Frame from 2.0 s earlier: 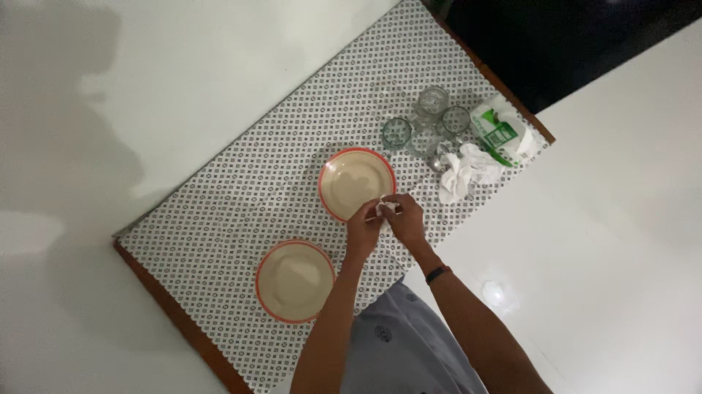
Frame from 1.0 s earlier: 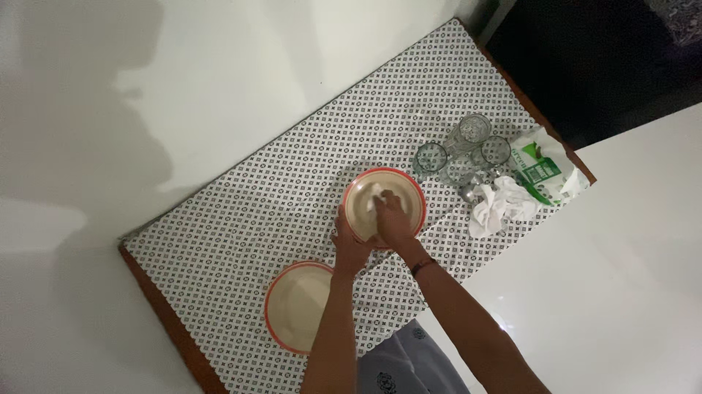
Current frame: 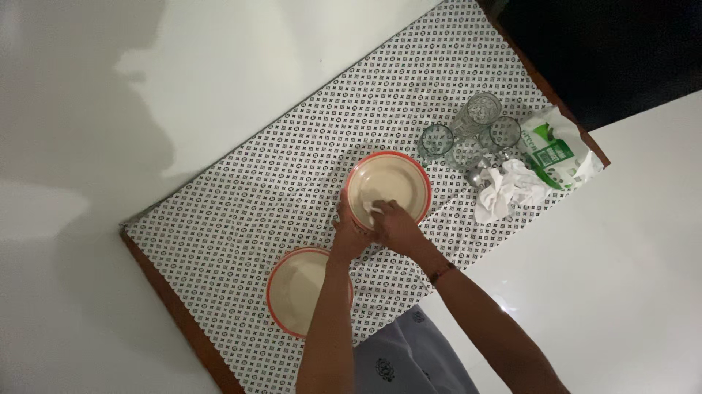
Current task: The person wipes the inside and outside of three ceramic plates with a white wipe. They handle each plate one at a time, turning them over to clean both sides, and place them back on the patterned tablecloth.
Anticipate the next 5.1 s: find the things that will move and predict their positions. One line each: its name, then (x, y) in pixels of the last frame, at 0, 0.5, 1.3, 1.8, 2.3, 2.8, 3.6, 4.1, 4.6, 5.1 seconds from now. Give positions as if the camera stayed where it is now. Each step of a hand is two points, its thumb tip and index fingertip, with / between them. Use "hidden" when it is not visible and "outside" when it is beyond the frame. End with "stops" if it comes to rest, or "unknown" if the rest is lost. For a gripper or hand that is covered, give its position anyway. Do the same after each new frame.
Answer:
small crumpled white wipe: (373, 209) (379, 167) (387, 158) (389, 214) (348, 183) (387, 215) (373, 208) (380, 174) (382, 211) (368, 179)
right hand: (377, 238)/(375, 218) (386, 175)/(379, 160) (396, 172)/(385, 156) (390, 232)/(392, 219) (354, 194)/(347, 180) (394, 223)/(389, 221) (379, 226)/(370, 214) (385, 178)/(379, 169) (385, 225)/(387, 220) (378, 190)/(363, 182)

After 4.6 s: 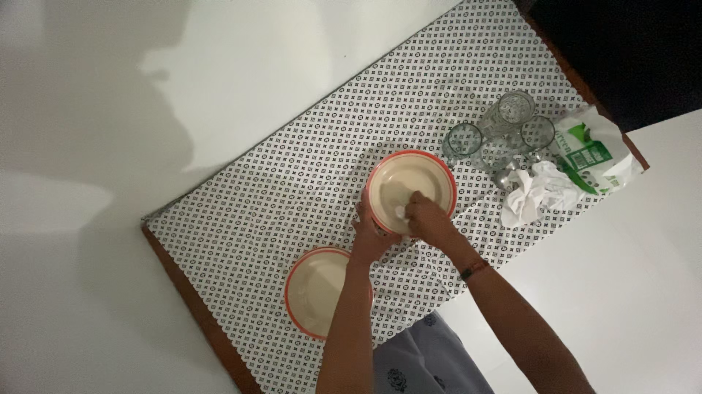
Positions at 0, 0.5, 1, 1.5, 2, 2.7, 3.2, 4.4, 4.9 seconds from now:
small crumpled white wipe: (403, 211) (390, 178) (405, 195) (382, 202) (384, 188) (384, 192) (408, 176) (433, 173) (392, 218)
left hand: (408, 234)/(362, 189) (406, 236)/(362, 192) (392, 224)/(360, 193) (314, 190)/(340, 188) (322, 184)/(347, 183) (345, 185)/(347, 182) (346, 185)/(346, 184) (346, 183)/(348, 182) (346, 181)/(351, 180)
right hand: (405, 226)/(407, 220) (400, 189)/(385, 180) (411, 202)/(407, 199) (388, 212)/(383, 207) (387, 204)/(382, 197) (385, 206)/(382, 193) (411, 178)/(414, 173) (444, 188)/(434, 172) (392, 235)/(391, 220)

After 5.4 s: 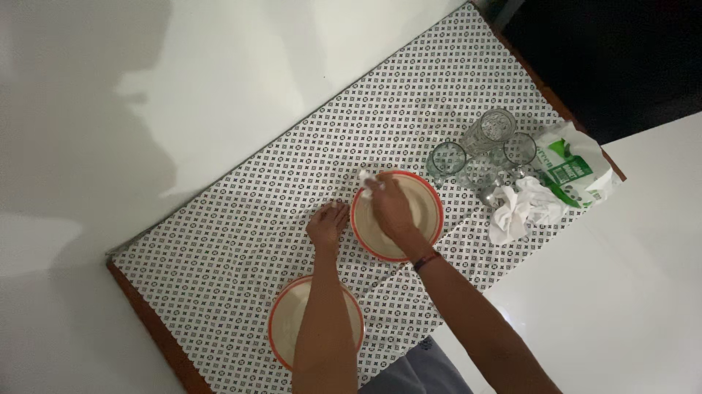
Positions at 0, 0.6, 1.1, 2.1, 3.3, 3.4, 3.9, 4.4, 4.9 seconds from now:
small crumpled white wipe: (367, 182) (371, 206) (398, 200) (432, 244) (538, 202) hidden hidden hidden hidden
large white wipe sheet: hidden hidden hidden hidden hidden hidden hidden (621, 186) (537, 235)
left hand: (334, 205)/(335, 204) (331, 204)/(333, 202) (330, 203)/(331, 202) (429, 245)/(425, 229) (558, 217)/(543, 200) (569, 211)/(558, 195) (589, 209)/(583, 196) (604, 194)/(610, 196) (516, 239)/(516, 230)
right hand: (375, 195)/(367, 181) (370, 222)/(367, 208) (400, 217)/(397, 203) (444, 249)/(436, 236) (614, 189)/(629, 171) (613, 175)/(646, 147) (633, 168)/(626, 145) (660, 230)/(647, 201) (583, 271)/(572, 232)

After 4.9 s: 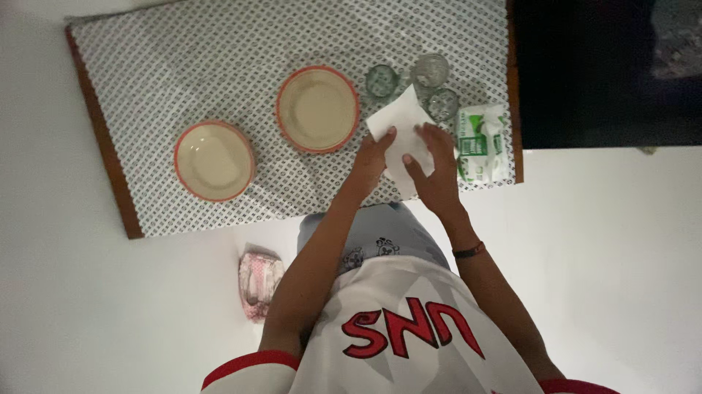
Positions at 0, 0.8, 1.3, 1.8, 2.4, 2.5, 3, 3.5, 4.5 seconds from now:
large white wipe sheet: (403, 129) (281, 135) (278, 129) (276, 122) (287, 110) (293, 107) (344, 96) (389, 85) (381, 101)
beige plate with orange rim: (214, 161) (209, 126) (226, 120) (231, 114) (241, 104) (243, 99) (281, 75) (332, 95) (382, 112)
left hand: (392, 130)/(401, 133) (243, 134)/(228, 123) (224, 148)/(199, 132) (227, 146)/(218, 130) (233, 128)/(221, 122) (239, 116)/(225, 112) (257, 83)/(277, 77) (299, 89)/(324, 84) (342, 81)/(362, 84)
right hand: (406, 157)/(417, 128) (295, 120)/(297, 122) (283, 112)/(284, 108) (283, 110)/(285, 99) (298, 98)/(304, 96) (304, 93)/(311, 91) (361, 87)/(363, 85) (396, 105)/(404, 91) (334, 123)/(355, 89)

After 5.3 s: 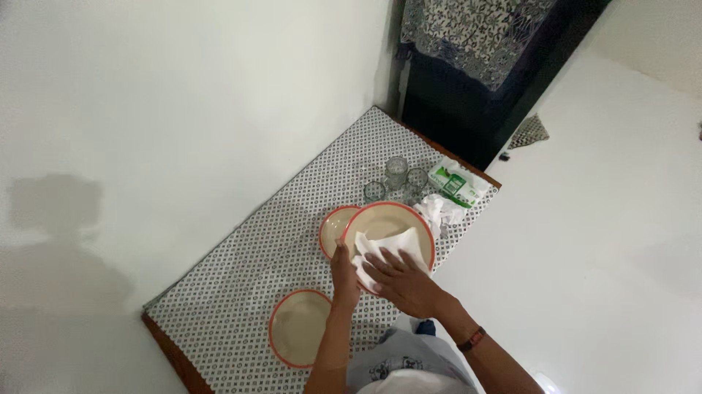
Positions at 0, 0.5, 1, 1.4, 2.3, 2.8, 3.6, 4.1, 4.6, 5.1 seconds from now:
large white wipe sheet: (388, 253) (395, 223) (410, 248) (394, 213) (408, 238) (398, 218) (392, 270) (413, 229) (432, 270) (419, 273)
beige plate with orange rim: (387, 247) (405, 254) (386, 247) (397, 256) (393, 254) (401, 255) (391, 254) (387, 249) (412, 289) (397, 291)
left hand: (338, 242)/(344, 237) (356, 238)/(361, 232) (337, 239)/(350, 234) (351, 240)/(363, 237) (341, 242)/(357, 241) (347, 235)/(356, 232) (340, 241)/(357, 240) (340, 242)/(355, 237) (382, 285)/(381, 278) (370, 290)/(369, 278)
right hand: (378, 288)/(367, 263) (371, 256)/(372, 224) (391, 282)/(392, 245) (369, 243)/(373, 210) (390, 265)/(396, 231) (378, 248)/(376, 216) (378, 299)/(373, 271) (400, 255)/(398, 228) (435, 287)/(432, 266) (423, 290)/(418, 269)

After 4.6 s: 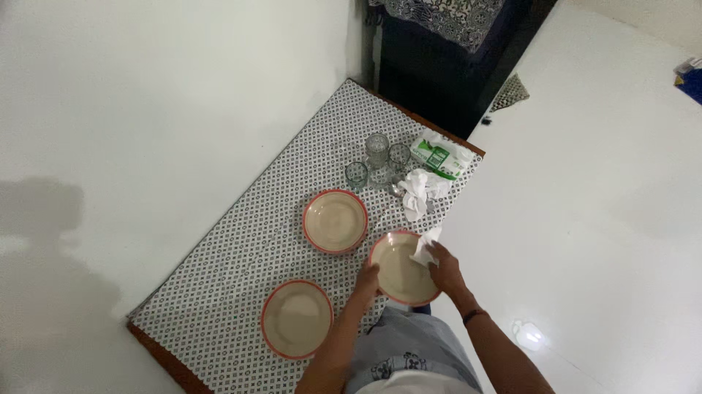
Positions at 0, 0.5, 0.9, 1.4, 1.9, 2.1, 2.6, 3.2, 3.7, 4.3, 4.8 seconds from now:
large white wipe sheet: (426, 246) (413, 250) (412, 245) (406, 243) (387, 258) (388, 242) (387, 245) (393, 240) (397, 239) (393, 242) (374, 235)
beige plate with orange rim: (407, 267) (392, 270) (389, 263) (386, 257) (384, 250) (383, 253) (383, 249) (389, 247) stops
left hand: (376, 266)/(375, 259) (364, 271)/(362, 259) (364, 268)/(365, 259) (362, 262)/(353, 249) (360, 270)/(350, 251) (361, 270)/(350, 253) (373, 271)/(352, 254) (377, 276)/(353, 256) stops
right hand: (430, 263)/(425, 242) (418, 267)/(412, 246) (417, 262)/(414, 241) (404, 268)/(404, 243) (376, 284)/(373, 263) (378, 263)/(378, 243) (376, 267)/(377, 244) (384, 265)/(382, 242) (387, 265)/(388, 240) (381, 268)/(382, 244) (371, 259)/(369, 238)

